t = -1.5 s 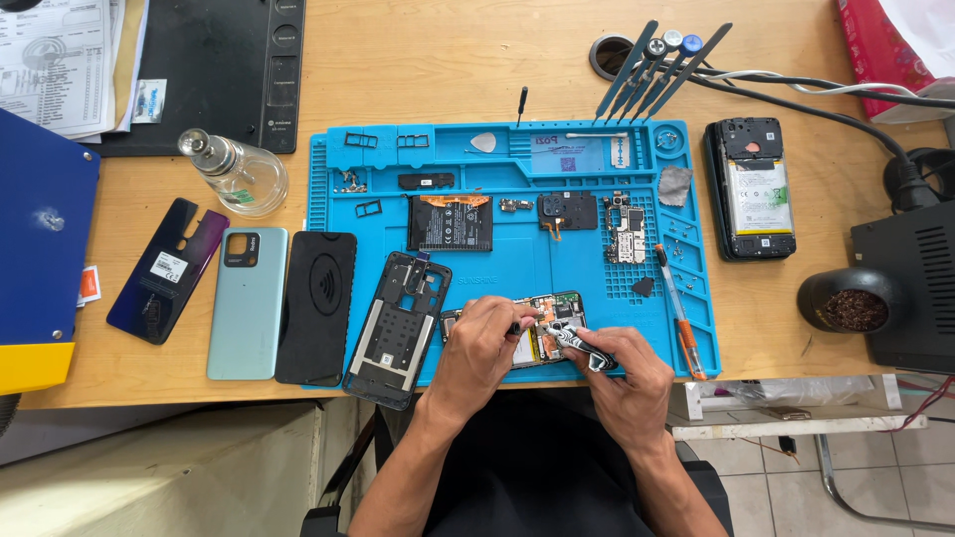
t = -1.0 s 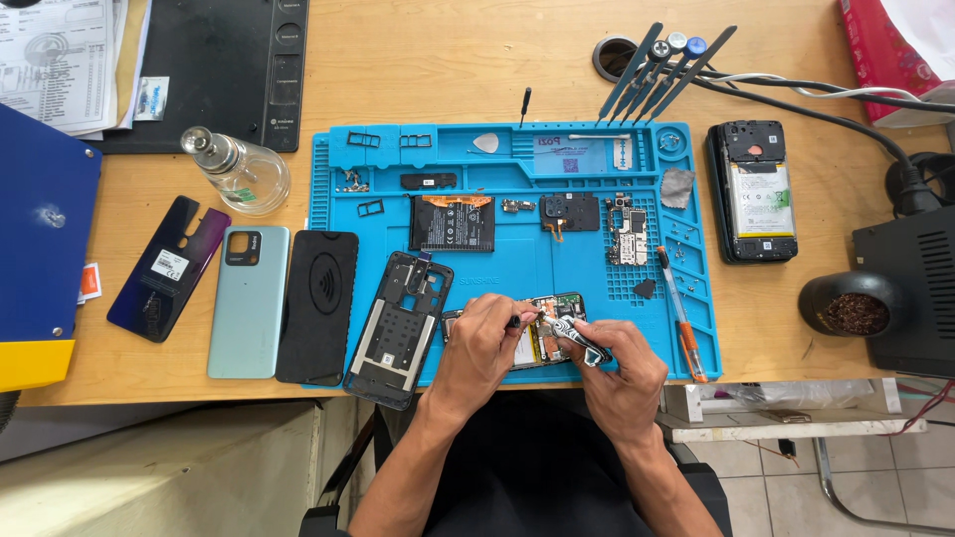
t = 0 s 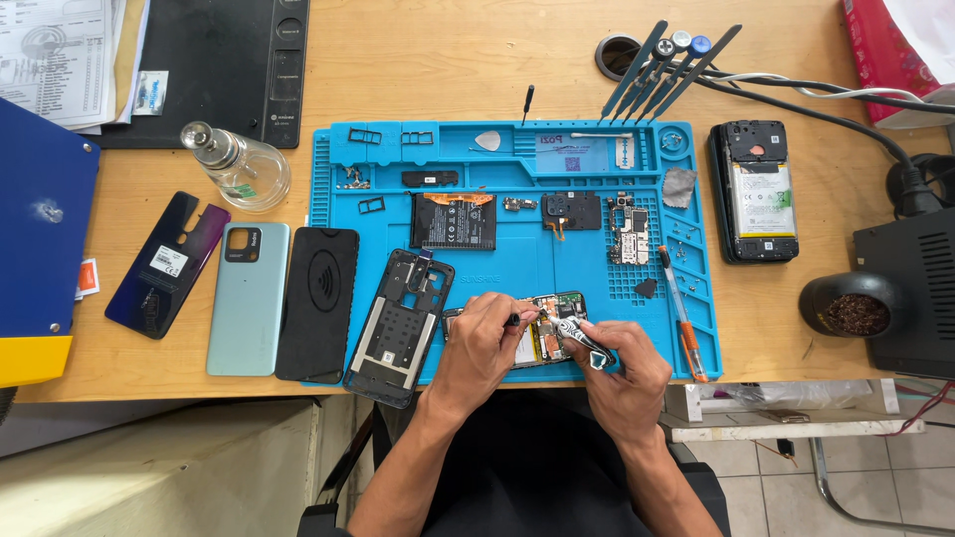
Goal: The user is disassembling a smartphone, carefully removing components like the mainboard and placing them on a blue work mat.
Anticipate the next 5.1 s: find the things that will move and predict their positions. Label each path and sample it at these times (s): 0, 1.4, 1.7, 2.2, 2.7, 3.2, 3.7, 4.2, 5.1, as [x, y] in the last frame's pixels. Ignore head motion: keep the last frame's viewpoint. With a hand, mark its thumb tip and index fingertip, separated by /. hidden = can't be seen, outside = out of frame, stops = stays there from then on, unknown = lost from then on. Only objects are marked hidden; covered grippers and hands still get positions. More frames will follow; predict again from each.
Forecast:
white and black glue tube: [585, 343] [634, 337] [634, 336] [644, 337] [618, 387] [625, 388] [624, 389] [624, 389] [595, 383]
small black glue cap: [512, 319] hidden hidden hidden [535, 377] [544, 385] [544, 386] [545, 387] hidden
left hand: [532, 326]/[528, 324] [544, 365]/[533, 371] [542, 376]/[532, 378] [563, 403]/[537, 376] [550, 400]/[543, 365] [552, 407]/[543, 384] [551, 410]/[544, 386] [551, 409]/[545, 385] [550, 412]/[545, 407]
right hand: [567, 352]/[585, 336] [625, 345]/[637, 328] [624, 346]/[635, 329] [637, 348]/[641, 327] [612, 399]/[608, 383] [622, 398]/[617, 382] [621, 400]/[617, 384] [624, 400]/[618, 384] [586, 391]/[582, 380]

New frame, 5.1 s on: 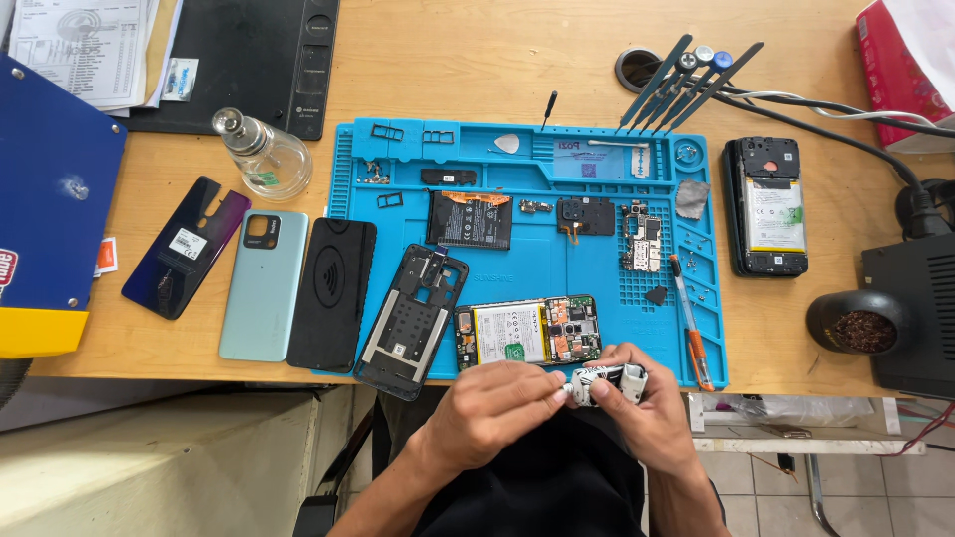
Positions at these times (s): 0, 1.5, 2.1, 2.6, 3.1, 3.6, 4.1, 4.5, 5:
white and black glue tube: [606, 385] [598, 396] [582, 396] [597, 447] [596, 434] [601, 430] [587, 416] [592, 427] [594, 416]
small black glue cap: hidden [538, 393] [547, 416] [553, 433] [545, 416] [546, 418] [549, 412] [552, 408] [544, 396]
left hand: [565, 408]/[561, 403] [554, 439]/[546, 367] [552, 422]/[549, 411] [557, 450]/[524, 448] [535, 439]/[529, 420] [555, 464]/[539, 414] [547, 414]/[537, 417] [553, 417]/[535, 414] [526, 425]/[537, 390]
right hand: [597, 392]/[593, 382] [579, 412]/[586, 384] [572, 410]/[565, 401] [586, 458]/[587, 444] [588, 455]/[586, 432] [582, 445]/[585, 418] [571, 433]/[573, 426] [585, 442]/[582, 419] [577, 427]/[584, 411]

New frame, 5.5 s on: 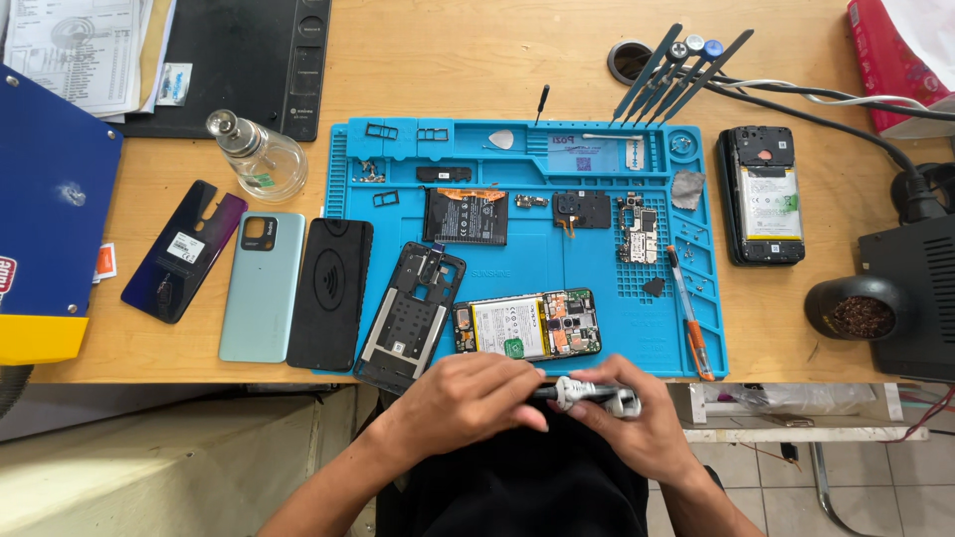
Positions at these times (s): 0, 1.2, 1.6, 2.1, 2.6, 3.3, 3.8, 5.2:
white and black glue tube: [597, 395] [785, 402] [753, 405] hidden hidden hidden hidden hidden
black phone midframe: [410, 319] [414, 316] [425, 311] [533, 336] [557, 344] [556, 379] [555, 391] [554, 396]
left hand: [548, 435]/[538, 386] [440, 367]/[387, 326] [440, 369]/[386, 332] [516, 393]/[494, 340] [539, 411]/[529, 338] [511, 391]/[584, 374] [512, 382]/[593, 389] [517, 384]/[586, 380]
right hand: [574, 414]/[574, 387] [759, 400]/[807, 404] [734, 420]/[786, 399] [760, 387]/[778, 372] [661, 373]/[652, 334] [622, 336]/[614, 307] [632, 338]/[599, 315] [626, 340]/[592, 330]

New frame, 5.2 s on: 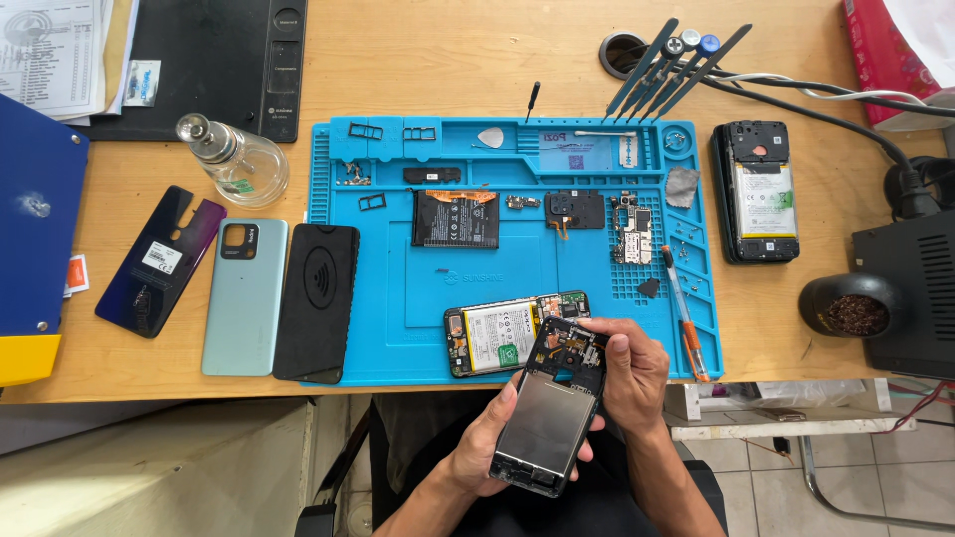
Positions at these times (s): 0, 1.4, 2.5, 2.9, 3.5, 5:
black phone midframe: [551, 407] [548, 410] [555, 452] [572, 424] [542, 352] [525, 333]
left hand: [512, 394]/[582, 386] [506, 401]/[571, 380] [499, 431]/[560, 445] [537, 483]/[560, 407] [543, 408]/[529, 347] [523, 387]/[510, 313]
right hand: [622, 346]/[587, 334] [621, 364]/[602, 339] [633, 471]/[610, 412] [666, 452]/[643, 370] [568, 413]/[589, 312] [553, 380]/[573, 294]

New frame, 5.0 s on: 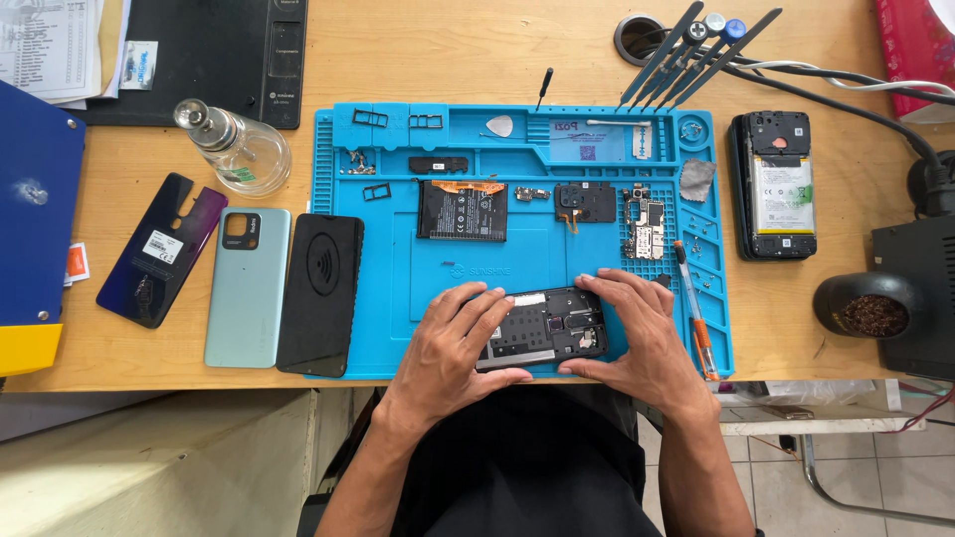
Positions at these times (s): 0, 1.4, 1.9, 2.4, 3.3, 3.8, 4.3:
left hand: [528, 383]/[516, 308] [494, 349]/[461, 305] [491, 350]/[459, 303] [465, 328]/[456, 293] [462, 337]/[471, 326] [512, 384]/[492, 307] [513, 383]/[490, 315]
right hand: [559, 376]/[582, 289] [581, 334]/[609, 293] [608, 316]/[601, 293] [625, 326]/[620, 299] [622, 337]/[616, 312] [579, 342]/[603, 291] [567, 376]/[585, 298]

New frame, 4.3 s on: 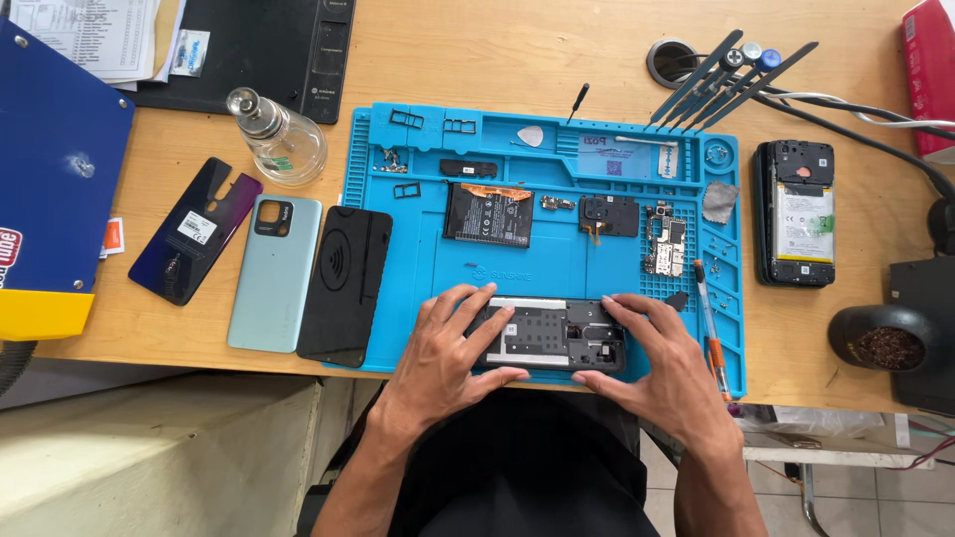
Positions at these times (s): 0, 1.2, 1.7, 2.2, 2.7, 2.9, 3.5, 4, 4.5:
black phone midframe: [548, 334] [601, 277] [572, 319] [557, 326] stops
left hand: [529, 384]/[511, 316] [470, 272]/[467, 266] [476, 268]/[468, 275] [560, 296]/[544, 298] [565, 296]/[552, 297] [561, 301]/[554, 296] [557, 301]/[559, 293] [554, 305]/[561, 291] [559, 301]/[559, 303]
right hand: [582, 382]/[604, 306] [673, 274]/[668, 268] [645, 301]/[635, 281] [599, 313]/[601, 283] stops

